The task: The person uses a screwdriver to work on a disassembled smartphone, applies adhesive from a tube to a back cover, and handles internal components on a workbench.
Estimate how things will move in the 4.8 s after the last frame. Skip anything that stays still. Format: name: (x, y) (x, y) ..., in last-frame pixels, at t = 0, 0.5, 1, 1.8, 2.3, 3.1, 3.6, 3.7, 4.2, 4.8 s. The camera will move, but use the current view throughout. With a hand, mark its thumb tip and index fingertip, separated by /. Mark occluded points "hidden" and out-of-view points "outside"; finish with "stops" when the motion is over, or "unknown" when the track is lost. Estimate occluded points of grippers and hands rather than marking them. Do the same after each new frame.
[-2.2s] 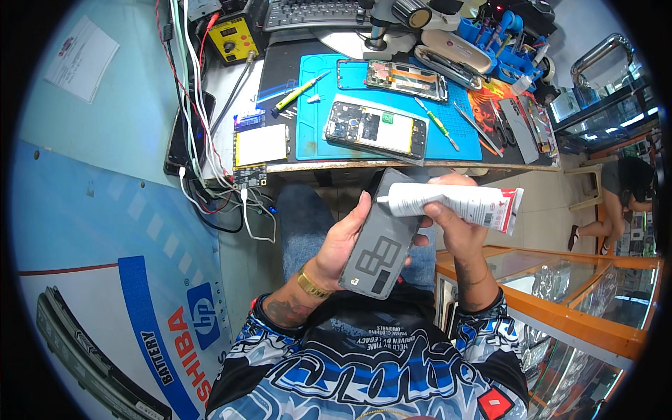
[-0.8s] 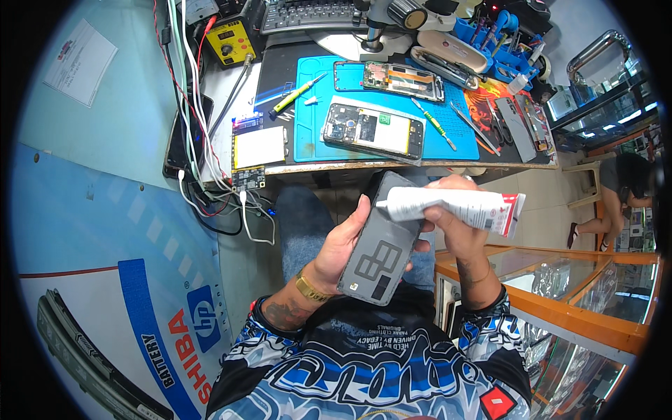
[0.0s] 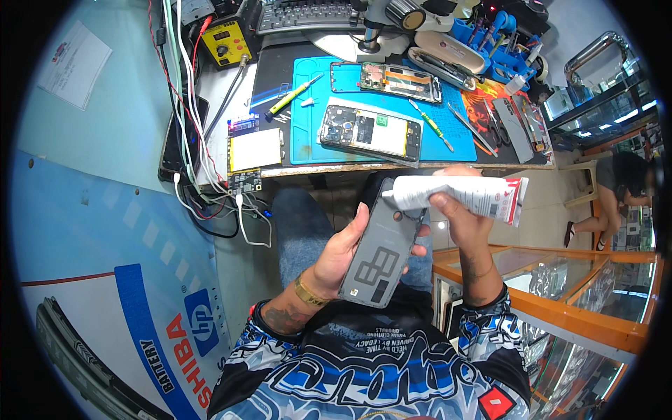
white and red adhesive tube: (458, 195) (460, 186) (463, 189) (465, 192) (464, 193) (466, 194) (466, 199) (467, 201) (468, 199) (468, 206)
left hand: (359, 200)/(415, 206) (359, 202)/(411, 203) (360, 205)/(409, 205) (357, 205)/(402, 200) (355, 205)/(399, 199) (349, 205)/(391, 196) stops
right hand: (426, 199)/(434, 177) (432, 186)/(440, 167) (434, 189)/(442, 169) (437, 190)/(445, 171) (436, 190)/(444, 171) (440, 191)/(449, 173) (442, 197)/(451, 181) (442, 198)/(451, 181) (442, 199)/(450, 181) (441, 207)/(451, 188)

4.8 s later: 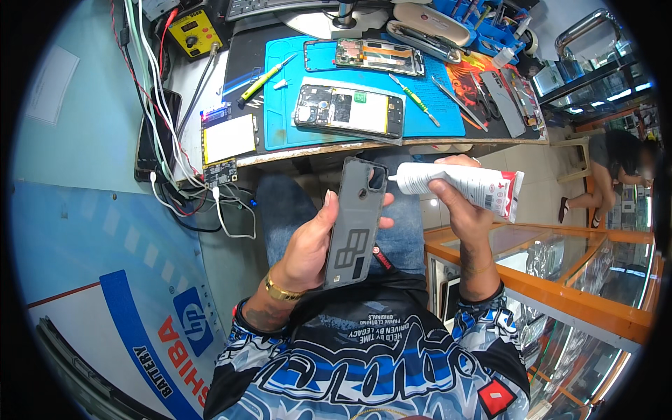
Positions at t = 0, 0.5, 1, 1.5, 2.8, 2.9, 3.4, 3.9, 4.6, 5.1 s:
white and red adhesive tube: (458, 184) (451, 196) (452, 194) (450, 200) (449, 216) (444, 227) (441, 231) (440, 234) (436, 243) (430, 247)
right hand: (428, 186)/(438, 166) (420, 196)/(427, 178) (421, 195)/(429, 178) (418, 206)/(428, 186) (415, 230)/(424, 207) (411, 239)/(419, 217) (408, 249)/(414, 227) (406, 252)/(412, 231) (403, 266)/(408, 241) (397, 267)/(400, 243)

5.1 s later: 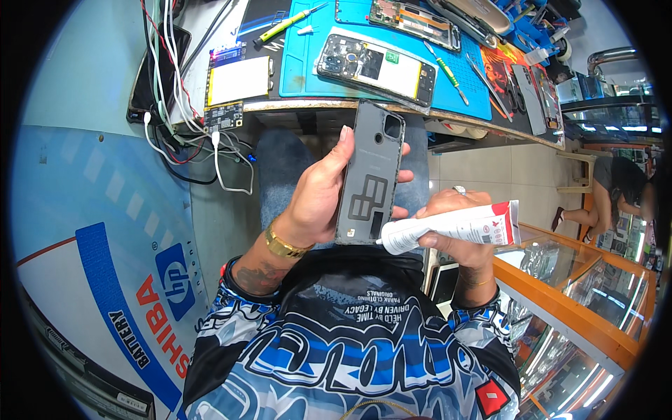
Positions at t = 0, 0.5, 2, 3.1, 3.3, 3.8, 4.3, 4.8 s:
gray phone back cover: (371, 175) (374, 172) (373, 164) (334, 160) (378, 145) (493, 84) (506, 82) (508, 84)
white and red adhesive tube: (449, 227) (447, 220) (431, 210) (490, 168) (505, 175) (515, 203) (516, 186) (481, 148)
left hand: (338, 126)/(393, 134) (343, 122)/(397, 129) (342, 120)/(396, 128) (281, 116)/(354, 108) (340, 97)/(399, 96) (481, 47)/(504, 65) (495, 37)/(475, 49) (466, 167)/(476, 119)
right hand: (410, 244)/(418, 218) (407, 239)/(414, 212) (385, 228)/(390, 200) (510, 176)/(492, 158) (513, 181)/(504, 164) (521, 210)/(518, 194) (521, 193)/(515, 178) (489, 155)/(472, 133)

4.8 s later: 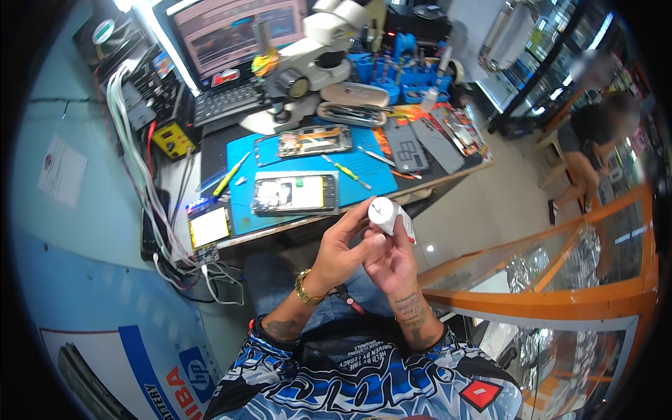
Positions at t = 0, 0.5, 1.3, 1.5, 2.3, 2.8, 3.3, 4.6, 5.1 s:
white and red adhesive tube: (390, 218) (299, 221) (251, 265) (248, 266) (263, 263) (262, 262) (261, 262) (265, 261) (270, 255)
small white tube cap: (240, 181) (240, 181) (234, 185) (232, 186) (252, 215) (250, 216) (253, 213) (251, 220) (261, 247)
left hand: (378, 239)/(374, 199) (307, 229)/(283, 196) (250, 259)/(238, 233) (245, 261)/(232, 230) (260, 261)/(250, 224) (259, 261)/(249, 224) (260, 262)/(247, 227) (265, 261)/(252, 227) (285, 262)/(261, 229)
right hand: (403, 219)/(381, 209) (318, 267)/(319, 243) (243, 176)/(241, 174) (234, 193)/(223, 184) (255, 207)/(248, 200) (255, 208)/(248, 199) (259, 209)/(252, 201) (261, 214)/(254, 205) (273, 240)/(272, 233)

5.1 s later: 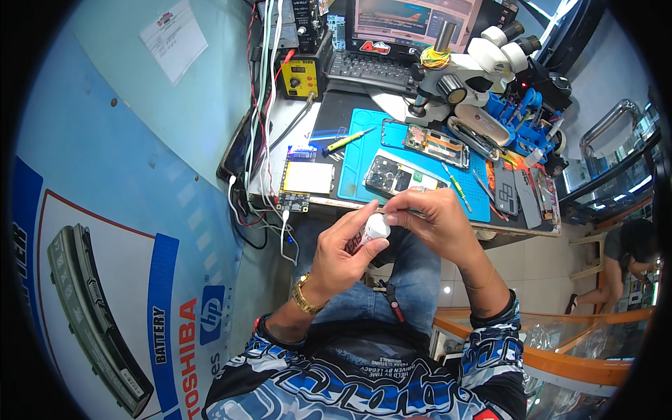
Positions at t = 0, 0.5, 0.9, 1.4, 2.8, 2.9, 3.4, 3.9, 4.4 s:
white and red adhesive tube: (370, 231) (376, 214) (366, 57) (394, 85) stops
small white tube cap: (380, 220) (404, 206) (376, 41) (406, 57) (413, 59) stops
black smartphone with exposed internals: (405, 181) (405, 181) (405, 181) (405, 181) (405, 181) (405, 181) (402, 192) (410, 210) (446, 206)
left hand: (383, 244)/(375, 203) (390, 217)/(390, 184) (379, 63)/(360, 46) (405, 80)/(401, 53) (377, 173)/(379, 198) (388, 214)/(388, 237) (389, 236)/(394, 219) (402, 234)/(404, 213) (399, 209)/(410, 192)
right hand: (388, 218)/(389, 211) (408, 201)/(412, 232) (452, 226)/(431, 230) (469, 244)/(459, 241) (477, 223)/(486, 207) (446, 222)/(458, 198) (410, 223)/(416, 193) (414, 243)/(421, 216) (456, 222)/(451, 208)

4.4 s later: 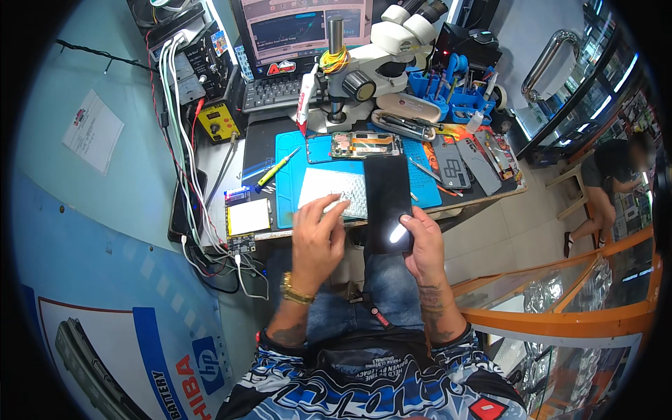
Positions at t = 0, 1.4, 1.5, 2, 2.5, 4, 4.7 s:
black smartphone with exposed internals: (387, 205) (374, 188) (369, 180) (330, 190) (316, 192) (324, 176) (318, 186)
left hand: (340, 222)/(345, 203) (355, 215)/(339, 178) (365, 210)/(341, 165) (348, 207)/(308, 166) (344, 207)/(307, 161) (318, 163)/(311, 146) (309, 167)/(300, 144)
right hand: (403, 217)/(394, 204) (367, 212)/(367, 195) (360, 207)/(361, 190) (345, 209)/(335, 181) (337, 215)/(306, 163) (339, 205)/(309, 115) (331, 209)/(294, 158)

